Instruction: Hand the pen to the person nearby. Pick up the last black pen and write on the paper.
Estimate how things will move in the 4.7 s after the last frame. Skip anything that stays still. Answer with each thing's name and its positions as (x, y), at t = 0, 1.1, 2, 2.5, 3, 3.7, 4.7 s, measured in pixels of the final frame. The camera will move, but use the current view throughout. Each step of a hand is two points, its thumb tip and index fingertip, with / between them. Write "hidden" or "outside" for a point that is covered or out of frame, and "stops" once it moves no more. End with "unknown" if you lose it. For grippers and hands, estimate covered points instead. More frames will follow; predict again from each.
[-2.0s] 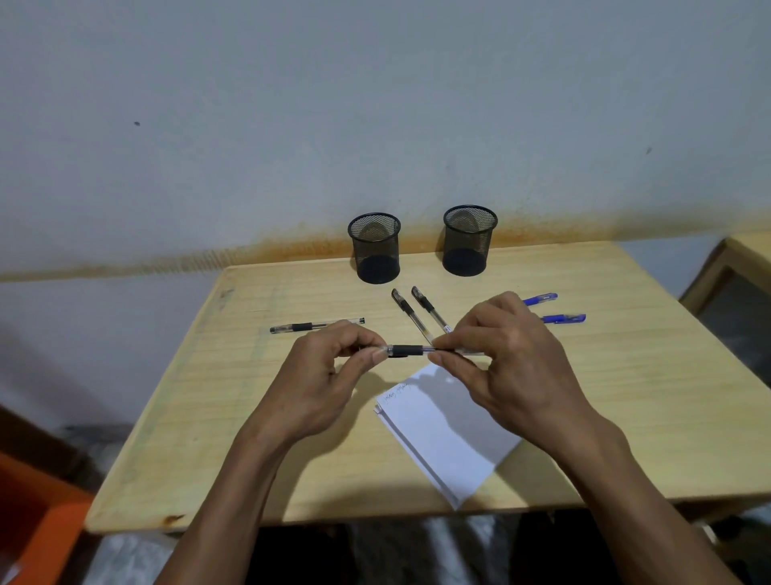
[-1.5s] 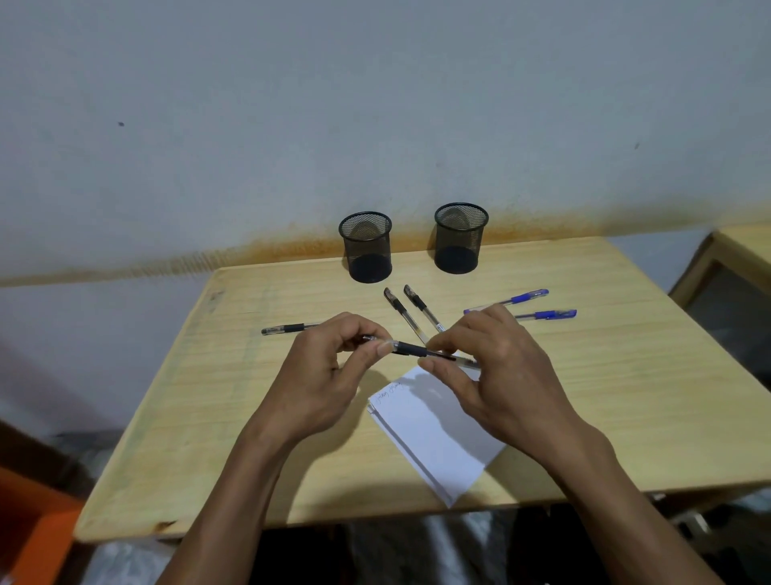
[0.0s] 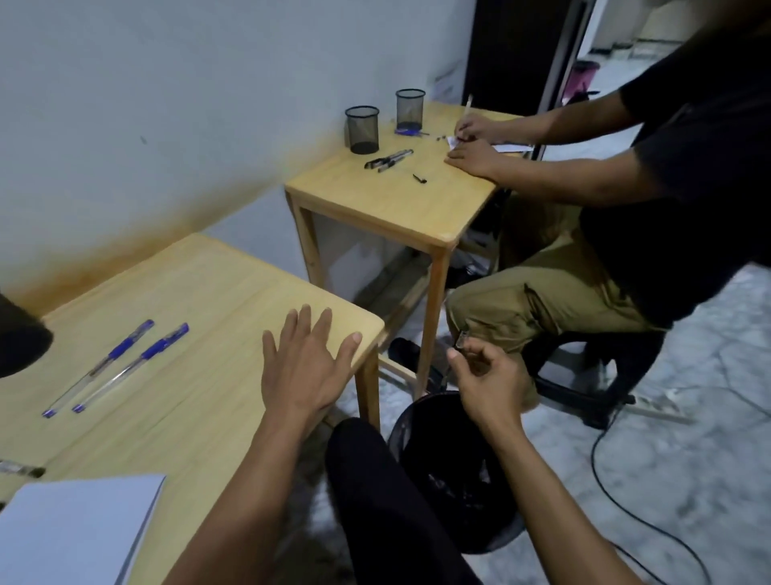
left hand: (352, 331)/(324, 307) (326, 332)/(307, 307) outside outside outside outside outside
right hand: (450, 351)/(458, 350) (388, 310)/(399, 284) outside outside outside outside outside

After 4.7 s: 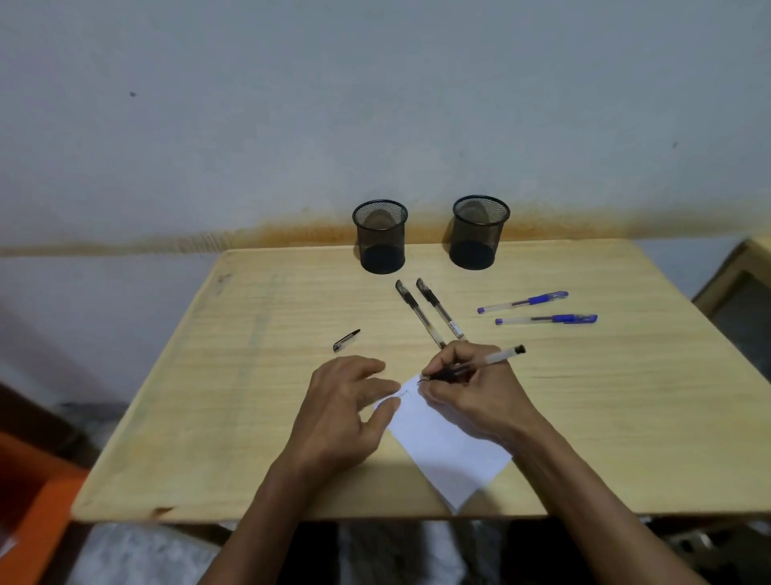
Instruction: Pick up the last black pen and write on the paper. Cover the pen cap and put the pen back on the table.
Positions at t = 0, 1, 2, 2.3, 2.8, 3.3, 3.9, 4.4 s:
black gel pen: (476, 363) (458, 365) (458, 365) (459, 365) (465, 357) (508, 356) (514, 368) (501, 374)
clear pen cap with black clip: (346, 340) (346, 340) (346, 340) (346, 340) (346, 340) (346, 340) (362, 336) (396, 334)
left hand: (393, 402)/(397, 388) (392, 402)/(396, 391) (391, 400)/(397, 389) (392, 401)/(398, 388) (392, 399)/(398, 387) (379, 377)/(378, 370) (354, 338)/(355, 345) (379, 340)/(390, 334)
right hand: (426, 384)/(430, 376) (422, 385)/(439, 386) (427, 384)/(442, 383) (429, 384)/(444, 384) (429, 381)/(446, 379) (448, 352)/(457, 356) (433, 356)/(445, 360) (437, 361)/(442, 346)

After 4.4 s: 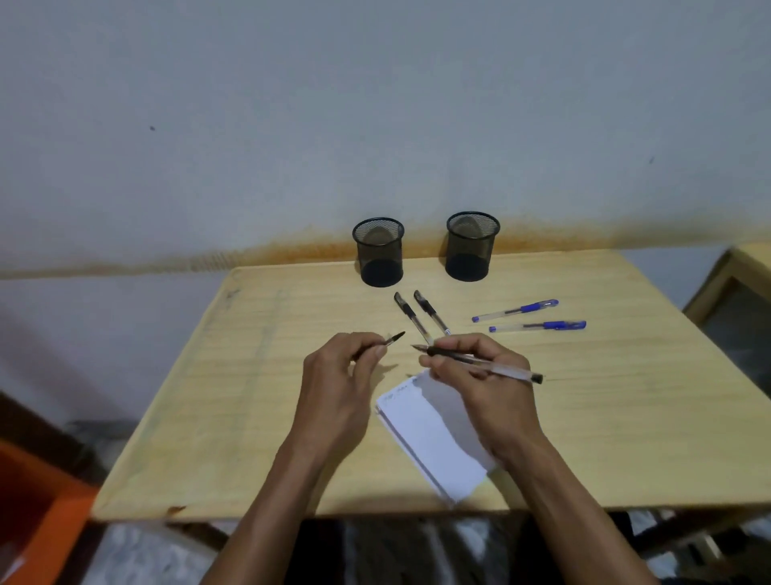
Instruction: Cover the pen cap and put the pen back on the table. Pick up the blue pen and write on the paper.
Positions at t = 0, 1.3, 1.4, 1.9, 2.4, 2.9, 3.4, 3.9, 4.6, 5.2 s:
black gel pen: (477, 363) (453, 341) (446, 342) (460, 296) (448, 303) (449, 314) stops
clear pen cap with black clip: (392, 339) (399, 345) (393, 332) (445, 272) (435, 287) (434, 293) stops
blue gel pen: (537, 327) (537, 327) (537, 327) (537, 327) (537, 327) (529, 325) (501, 329) (463, 321) (508, 320) (521, 357)
clear pen cap with blue clip: (575, 324) (575, 324) (575, 324) (575, 324) (575, 324) (543, 349) (499, 383) (412, 351) (350, 342) (376, 342)
left hand: (376, 345)/(386, 340) (393, 341)/(400, 344) (397, 329)/(402, 336) (374, 335)/(358, 331) (370, 338)/(346, 317) (364, 344)/(341, 323) (372, 336)/(359, 321) (419, 355)/(424, 347) (354, 347)/(354, 354) (386, 341)/(373, 340)
right hand: (430, 363)/(435, 350) (469, 341)/(479, 335) (458, 347)/(461, 341) (464, 297)/(468, 308) (459, 299)/(467, 306) (518, 319)/(519, 318) (496, 319)/(498, 313) (449, 313)/(444, 320) (496, 313)/(486, 321) (481, 354)/(487, 357)

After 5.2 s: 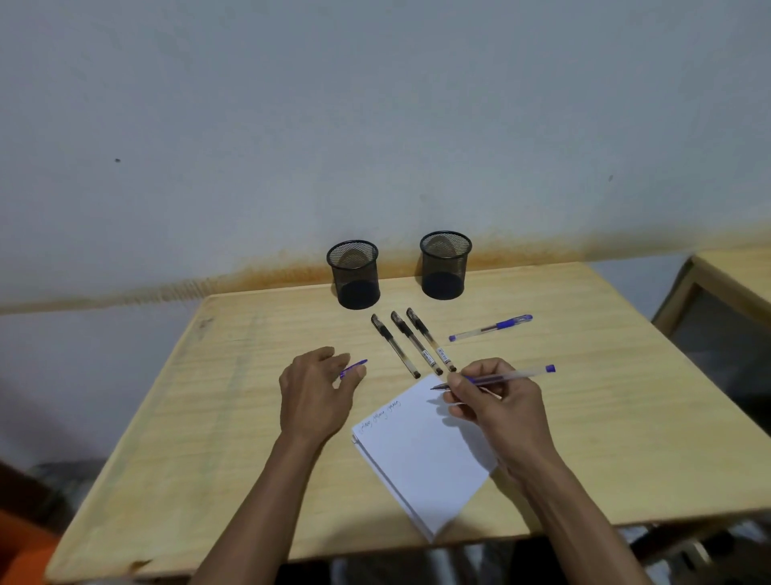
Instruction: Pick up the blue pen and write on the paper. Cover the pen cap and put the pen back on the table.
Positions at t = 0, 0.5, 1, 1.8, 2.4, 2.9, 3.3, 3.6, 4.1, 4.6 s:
blue gel pen: (495, 378) (432, 374) (399, 372) (385, 368) (381, 370) (378, 370) (381, 368) (388, 363) (462, 402) (547, 418)
left hand: (362, 366)/(350, 365) (387, 422)/(391, 407) (387, 420)/(390, 404) (385, 422)/(390, 409) (386, 422)/(391, 410) (385, 421)/(392, 406) (384, 420)/(392, 406) (388, 420)/(393, 403) (352, 371)/(346, 367) (338, 370)/(348, 383)
right hand: (455, 377)/(461, 380) (413, 399)/(414, 390) (410, 403)/(420, 402) (411, 401)/(423, 401) (415, 401)/(426, 399) (414, 401)/(425, 399) (416, 397)/(428, 398) (419, 388)/(431, 390) (446, 390)/(456, 388) (454, 396)/(462, 384)

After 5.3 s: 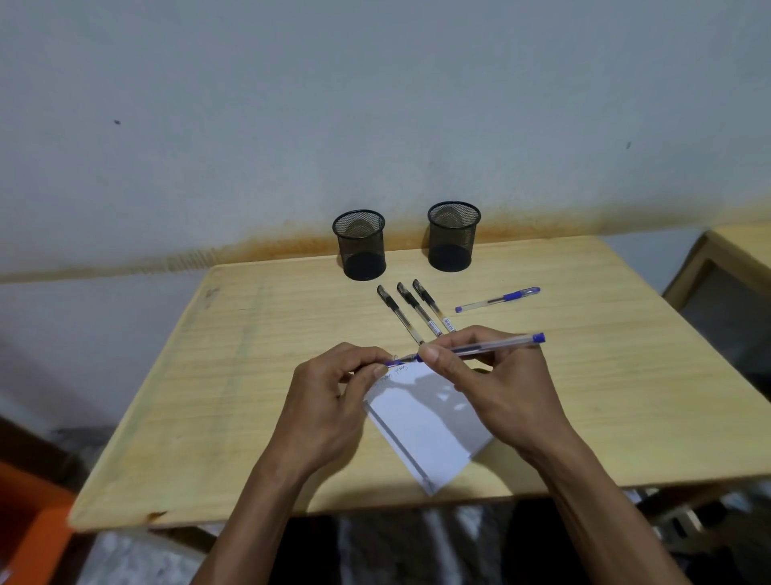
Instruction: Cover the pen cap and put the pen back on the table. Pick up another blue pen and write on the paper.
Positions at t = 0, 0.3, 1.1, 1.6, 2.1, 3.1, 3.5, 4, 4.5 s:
blue gel pen: (472, 349) (476, 353) (486, 326) (482, 323) (461, 311) stops
clear pen cap with blue clip: (390, 363) (409, 364) (450, 305) (462, 300) (446, 293) stops
blue gel pen: (498, 300) (498, 300) (498, 300) (498, 300) (500, 287) (465, 308) (447, 306) (472, 294) (480, 317)
clear pen cap with blue clip: (530, 291) (530, 291) (530, 291) (530, 291) (500, 305) (422, 341) (404, 337) (344, 335) (351, 340)
left hand: (376, 365)/(392, 359) (395, 364)/(413, 360) (413, 334)/(400, 316) (401, 359)/(382, 339) (402, 361)/(381, 338) (431, 344)/(421, 329) (400, 340)/(405, 347) (339, 339)/(343, 344) (352, 333)/(343, 331)
right hand: (426, 350)/(430, 352) (427, 355)/(429, 354) (493, 329)/(495, 336) (489, 318)/(494, 322) (492, 293)/(501, 291) (454, 307)/(450, 308) (432, 313)/(426, 311) (454, 299)/(448, 302) (464, 316)/(459, 321)

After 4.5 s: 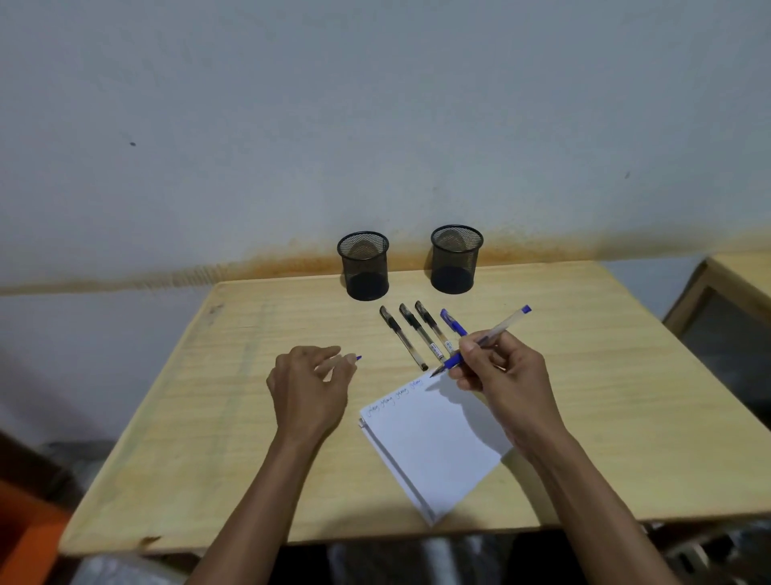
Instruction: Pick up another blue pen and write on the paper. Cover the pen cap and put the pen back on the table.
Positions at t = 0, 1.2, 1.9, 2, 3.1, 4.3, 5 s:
blue gel pen: (482, 341) (465, 371) (470, 372) (470, 372) (475, 372) (523, 388) (529, 348)
clear pen cap with blue clip: (353, 361) (343, 360) (343, 360) (343, 360) (343, 360) (350, 358) (395, 349)
left hand: (354, 355)/(346, 352) (401, 414)/(407, 393) (401, 416)/(410, 395) (401, 416)/(409, 397) (400, 415)/(410, 396) (352, 368)/(351, 354) (380, 359)/(389, 354)
right hand: (467, 341)/(461, 345) (426, 388)/(439, 387) (431, 388)/(445, 388) (433, 388)/(445, 388) (438, 388)/(452, 388) (467, 386)/(474, 381) (477, 340)/(474, 339)

